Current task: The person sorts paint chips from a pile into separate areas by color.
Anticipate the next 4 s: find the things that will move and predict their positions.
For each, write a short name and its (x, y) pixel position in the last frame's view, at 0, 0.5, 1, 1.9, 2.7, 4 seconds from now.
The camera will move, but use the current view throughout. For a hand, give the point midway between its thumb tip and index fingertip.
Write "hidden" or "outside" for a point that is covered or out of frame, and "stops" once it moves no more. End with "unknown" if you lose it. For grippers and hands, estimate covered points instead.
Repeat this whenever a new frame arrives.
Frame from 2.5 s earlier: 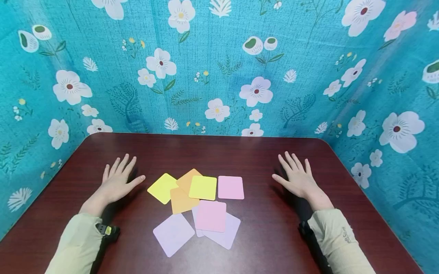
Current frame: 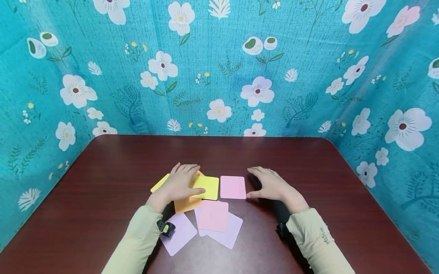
pink square paint chip: (233, 187) (233, 187) (233, 187) (235, 185) (240, 178) (248, 167)
left hand: (206, 179) (223, 185) (228, 187) (230, 188) (235, 181) (245, 169)
right hand: (252, 182) (247, 185) (244, 186) (246, 185) (251, 178) (259, 167)

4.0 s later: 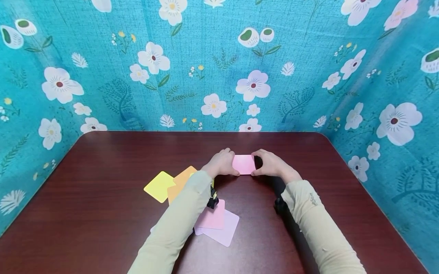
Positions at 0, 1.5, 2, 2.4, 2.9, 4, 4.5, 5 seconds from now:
yellow square paint chip: (193, 176) (193, 176) (193, 176) (193, 176) (193, 176) (193, 176) (193, 176) (201, 185)
left hand: (240, 166) (244, 164) (245, 164) (244, 162) (237, 164) (216, 170) (205, 178) (200, 186)
right hand: (255, 164) (260, 160) (261, 158) (259, 157) (256, 159) (233, 168) (218, 176) (210, 185)

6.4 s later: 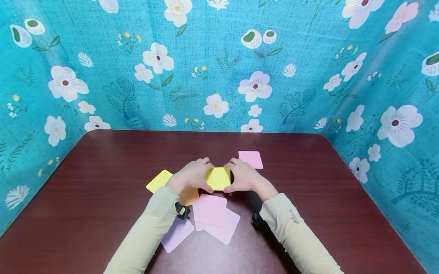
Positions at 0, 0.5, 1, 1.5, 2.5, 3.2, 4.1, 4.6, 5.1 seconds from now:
yellow square paint chip: (218, 179) (229, 178) (241, 176) (250, 178) (259, 177) stops
left hand: (217, 181) (224, 180) (234, 181) (241, 182) (251, 183) (251, 184) (231, 177) (211, 177) (194, 178)
right hand: (227, 180) (238, 179) (249, 179) (257, 182) (266, 182) (265, 183) (258, 175) (241, 176) (222, 175)

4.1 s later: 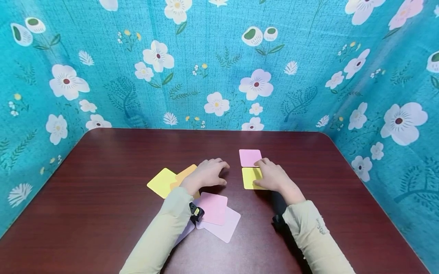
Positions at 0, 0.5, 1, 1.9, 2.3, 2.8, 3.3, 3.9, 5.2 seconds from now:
orange square paint chip: (187, 173) (187, 173) (187, 173) (199, 179) (200, 179) (208, 179) (222, 177) (233, 185) (254, 205)
left hand: (231, 176) (212, 176) (195, 177) (200, 179) (201, 179) (204, 179) (215, 178) (227, 185) (246, 205)
right hand: (259, 174) (241, 175) (223, 174) (209, 177) (210, 178) (220, 175) (233, 174) (247, 181) (267, 202)

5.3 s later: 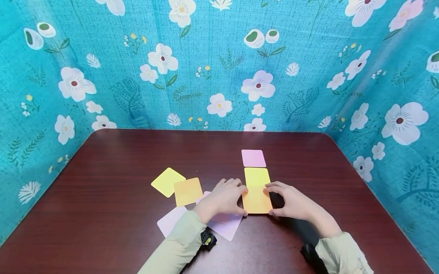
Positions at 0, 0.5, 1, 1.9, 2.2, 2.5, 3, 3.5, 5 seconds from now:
pink square paint chip: (215, 217) (215, 217) (215, 217) (215, 217) (215, 217) (215, 217) (217, 207) (218, 203) (241, 175)
left hand: (250, 205) (254, 209) (255, 209) (250, 205) (237, 201) (224, 201) (215, 205) (216, 203) (239, 177)
right hand: (270, 203) (275, 207) (276, 207) (274, 202) (265, 197) (253, 196) (231, 202) (227, 206) (251, 176)

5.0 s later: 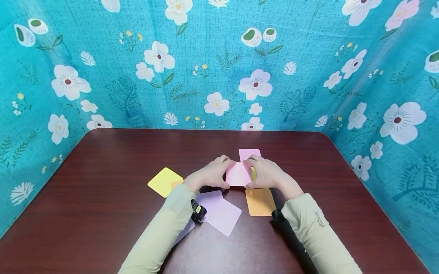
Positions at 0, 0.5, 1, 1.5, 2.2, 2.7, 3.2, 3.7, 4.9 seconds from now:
pink square paint chip: (238, 174) (244, 166) (247, 162) (250, 159) stops
left hand: (237, 176) (240, 168) (243, 165) (246, 162) (247, 161) (247, 162) (248, 161) (244, 163) (229, 187)
right hand: (249, 175) (254, 168) (257, 165) (259, 163) (260, 159) (259, 160) (259, 159) (256, 159) (246, 183)

